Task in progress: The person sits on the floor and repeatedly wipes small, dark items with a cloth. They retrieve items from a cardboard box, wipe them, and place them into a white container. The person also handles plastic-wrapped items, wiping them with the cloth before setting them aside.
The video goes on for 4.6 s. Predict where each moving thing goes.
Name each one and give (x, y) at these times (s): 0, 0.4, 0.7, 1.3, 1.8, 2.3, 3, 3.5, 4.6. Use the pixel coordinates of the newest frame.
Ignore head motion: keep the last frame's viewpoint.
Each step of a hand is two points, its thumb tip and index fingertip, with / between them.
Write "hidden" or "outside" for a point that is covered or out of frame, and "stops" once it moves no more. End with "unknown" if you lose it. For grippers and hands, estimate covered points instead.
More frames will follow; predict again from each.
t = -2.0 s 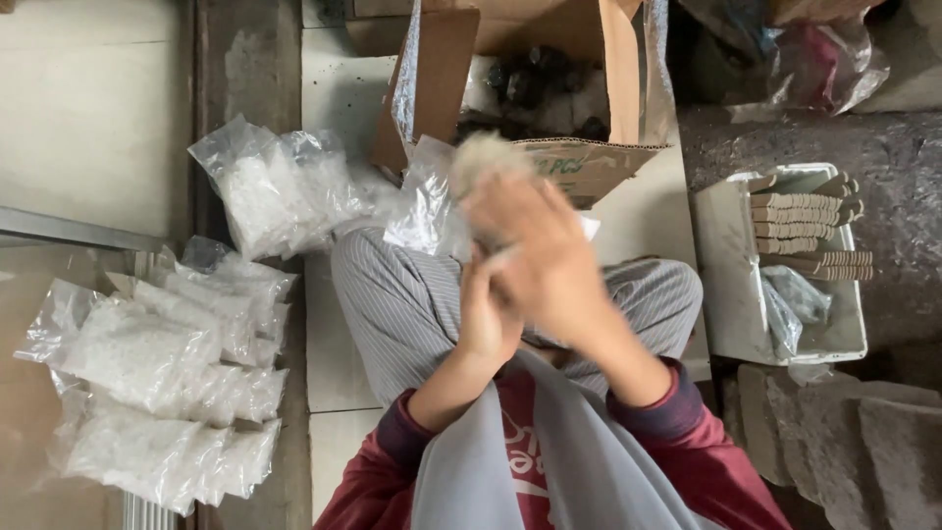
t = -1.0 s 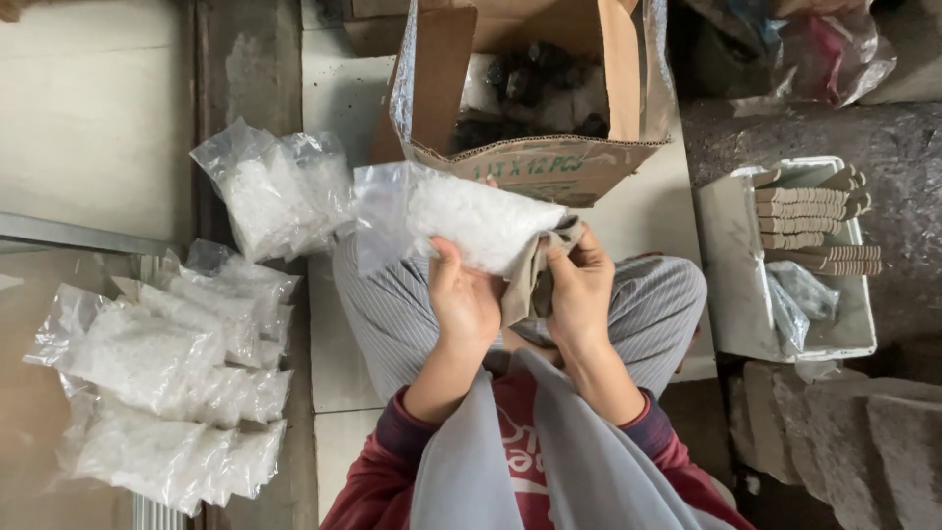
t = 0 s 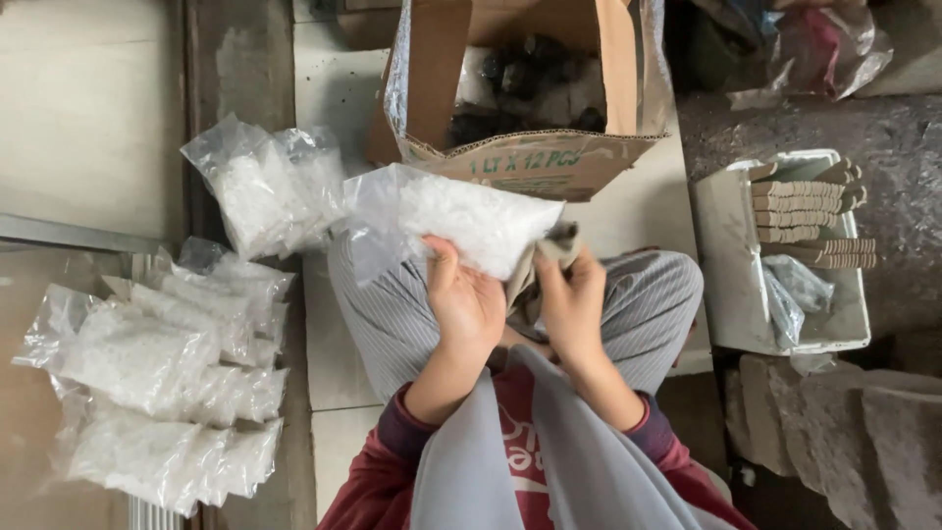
clear plastic bag of white granules: (453, 224) (450, 203) (442, 233) (120, 396) (83, 435) (87, 450) stops
clear plastic bag of white granules: hidden hidden hidden hidden hidden hidden (567, 41) (547, 86) (552, 65)
grey-beige wiping cloth: (542, 265) (525, 295) (523, 288) (210, 390) (167, 412) (406, 312) (596, 150) (541, 168) (613, 115)
open cardboard box with green print: (523, 91) (523, 91) (523, 91) (523, 91) (523, 91) (523, 91) (522, 120) (514, 112) (523, 94)
left hand: (427, 229)/(446, 202) (417, 210)/(439, 193) (428, 227)/(427, 217) (166, 441)/(106, 439) (117, 452)/(67, 456) (262, 297)/(237, 281) (508, 186)/(521, 183) (490, 175)/(511, 171) (509, 183)/(476, 113)
right hand: (540, 254)/(540, 254) (532, 281)/(530, 277) (524, 256)/(535, 242) (192, 397)/(160, 368) (167, 424)/(120, 424) (428, 281)/(415, 289) (563, 103)/(558, 81) (506, 87)/(496, 83) (609, 46)/(636, 75)

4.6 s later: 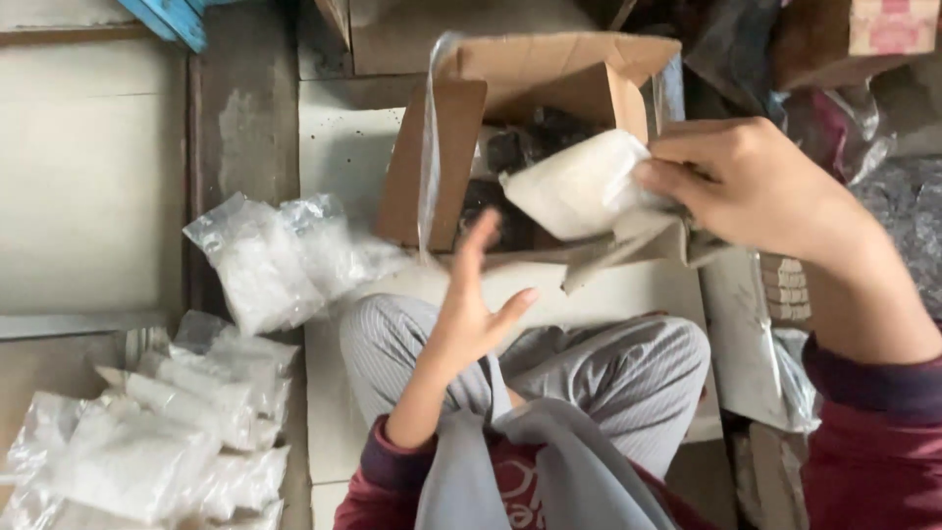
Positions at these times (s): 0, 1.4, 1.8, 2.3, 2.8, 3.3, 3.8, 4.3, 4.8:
clear plastic bag of white granules: (577, 185) (547, 371) (492, 386) (521, 387) (517, 392) (494, 401) (486, 403) (509, 382) (518, 401)
grey-beige wiping cloth: (640, 243) (583, 344) (543, 364) (557, 385) (561, 370) (559, 390) (603, 374) (606, 354) (633, 397)
left hand: (532, 297)/(498, 227) (536, 364)/(537, 366) (512, 357)/(519, 334) (511, 405)/(528, 322) (512, 388)/(527, 329) (430, 382)/(490, 327) (339, 365)/(397, 374) (444, 415)/(485, 328) (456, 480)/(477, 354)
right hand: (637, 178)/(663, 206) (588, 347)/(605, 297) (519, 403)/(531, 358) (546, 423)/(548, 384) (556, 405)/(558, 364) (557, 425)/(552, 362) (605, 340)/(581, 332) (607, 352)/(584, 348) (622, 382)/(630, 350)

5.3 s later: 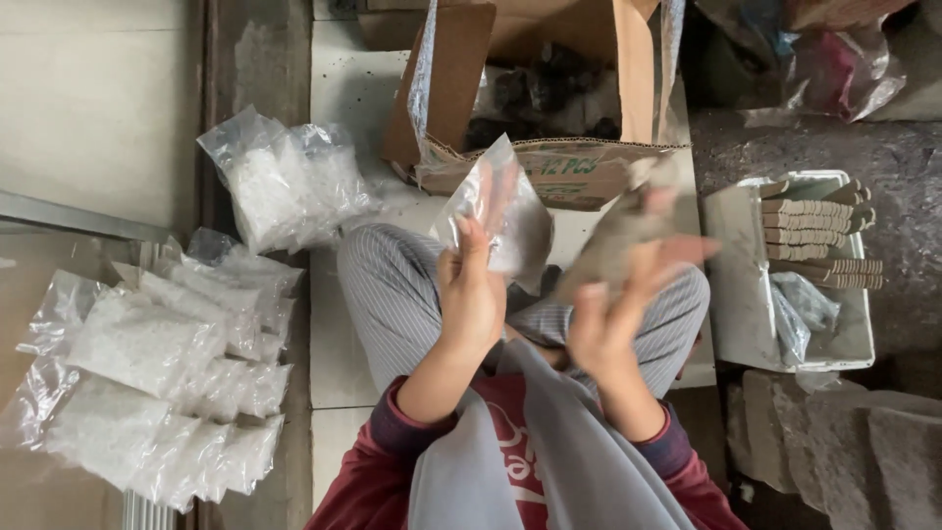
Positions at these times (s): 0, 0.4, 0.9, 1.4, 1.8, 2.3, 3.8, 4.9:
clear plastic bag of white granules: (500, 218) (498, 229) (505, 220) (512, 225) (493, 252) (522, 265) (456, 262) (447, 258)
grey-beige wiping cloth: (621, 236) (535, 261) (539, 261) (565, 211) (560, 232) (633, 259) (572, 244) (567, 253)
left hand: (469, 226)/(494, 237) (484, 224)/(517, 221) (483, 212)/(519, 201) (477, 220)/(523, 195) (441, 221)/(466, 213) (439, 214)/(433, 232) (533, 258)/(473, 218) (512, 260)/(456, 234)
right hand: (583, 275)/(651, 234) (533, 255)/(518, 207) (543, 248)/(532, 203) (579, 219)/(575, 157) (598, 235)/(564, 222) (695, 241)/(682, 180) (564, 252)/(582, 213) (564, 260)/(567, 240)

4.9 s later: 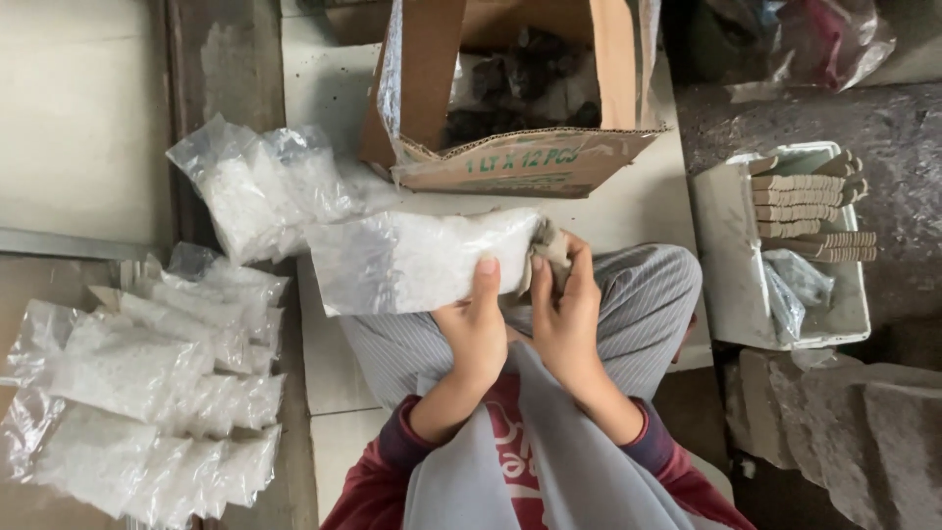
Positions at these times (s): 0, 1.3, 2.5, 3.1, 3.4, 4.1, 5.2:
clear plastic bag of white granules: (427, 262) (447, 248) (443, 268) (424, 259) (448, 275) (434, 277) (483, 226)
grey-beige wiping cloth: (549, 250) (596, 210) (565, 249) (587, 241) (567, 258) (575, 256) (548, 271)
left hand: (493, 261)/(435, 236) (517, 271)/(472, 240) (513, 263)/(461, 238) (499, 257)/(449, 232) (519, 270)/(467, 240) (504, 273)/(451, 244) (508, 284)/(518, 247)
right hand: (546, 258)/(548, 236) (610, 192)/(611, 179) (557, 245)/(569, 208) (613, 241)/(631, 201) (556, 243)/(573, 203) (580, 253)/(590, 214) (537, 300)/(542, 257)

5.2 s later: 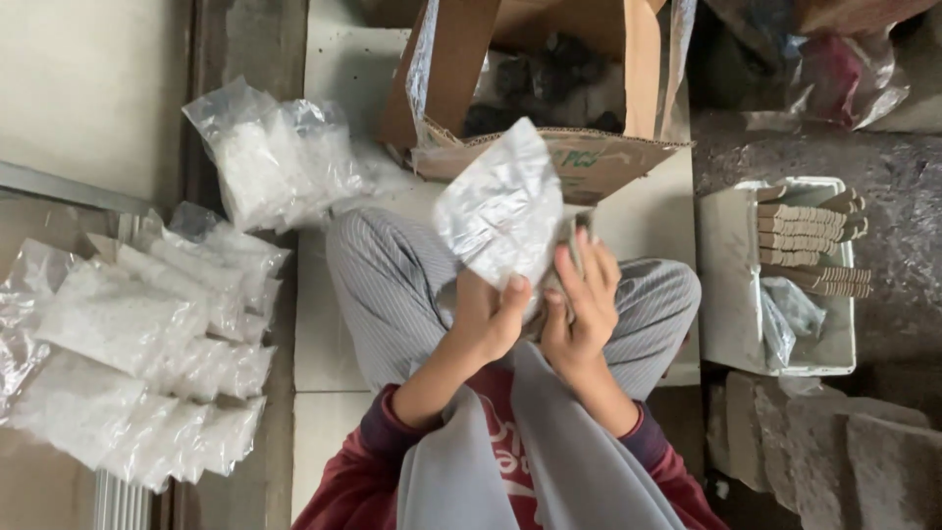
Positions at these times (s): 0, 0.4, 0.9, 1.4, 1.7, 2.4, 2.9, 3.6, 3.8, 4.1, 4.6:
clear plastic bag of white granules: (503, 213) (551, 268) (528, 285) (526, 277) (519, 293) (523, 276) (532, 296) (532, 332) (525, 337) (540, 297) (516, 282)
grey-beige wiping cloth: (564, 265) (614, 282) (598, 282) (585, 270) (565, 284) (576, 294) (593, 287) (609, 297) (614, 307) (606, 347) (598, 291)
left hand: (524, 272)/(534, 239) (547, 305)/(551, 286) (515, 271)/(523, 286) (519, 272)/(521, 271) (513, 265)/(521, 280) (511, 262)/(513, 264) (517, 308)/(542, 266) (535, 315)/(532, 313) (558, 316)/(553, 320) (562, 284)/(549, 291) (551, 246)/(540, 253)
right hand: (549, 292)/(559, 250) (605, 232)/(609, 195) (569, 250)/(576, 266) (580, 272)/(582, 239) (565, 270)/(552, 252) (563, 277)/(574, 251) (564, 263)/(563, 263) (590, 314)/(587, 334) (596, 333)/(578, 310) (583, 318)/(579, 304) (551, 296)/(564, 233)

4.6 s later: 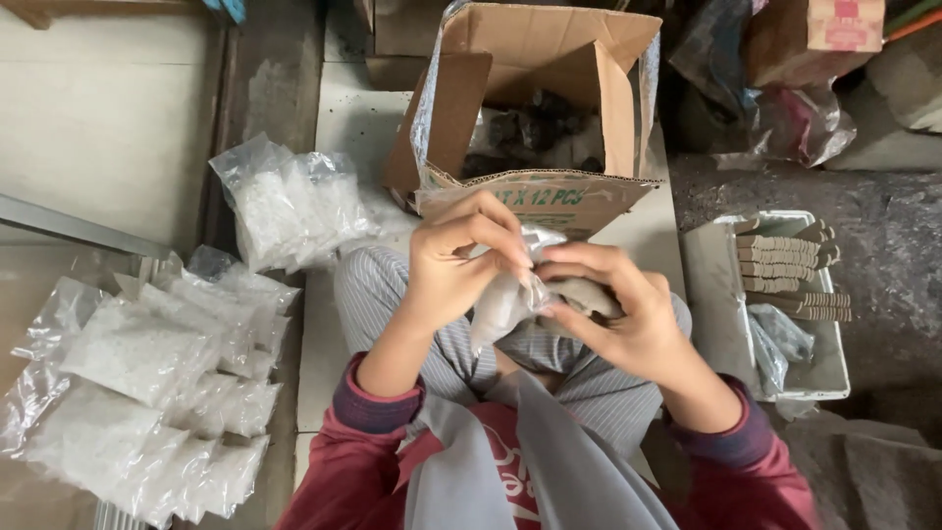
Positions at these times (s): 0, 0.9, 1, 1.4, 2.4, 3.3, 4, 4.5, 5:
clear plastic bag of white granules: (511, 291) (526, 331) (528, 330) (522, 327) (524, 303) (519, 321) (534, 314) (543, 278) (526, 223)
grey-beige wiping cloth: (583, 297) (566, 308) (566, 314) (560, 306) (577, 311) (574, 304) (580, 327) (612, 289) (620, 251)
left hand: (539, 257)/(530, 265) (537, 282)/(528, 278) (537, 279)/(532, 290) (527, 259)/(516, 291) (530, 231)/(510, 268) (534, 238)/(485, 296) (567, 262)/(541, 273) (570, 246)/(548, 248) (491, 195)/(525, 221)
right hand: (542, 306)/(550, 248) (545, 286)/(539, 230) (551, 285)/(545, 260) (545, 324)/(548, 241) (560, 352)/(546, 229) (574, 323)/(575, 299) (534, 301)/(542, 296) (579, 301)/(579, 291) (637, 274)/(651, 213)

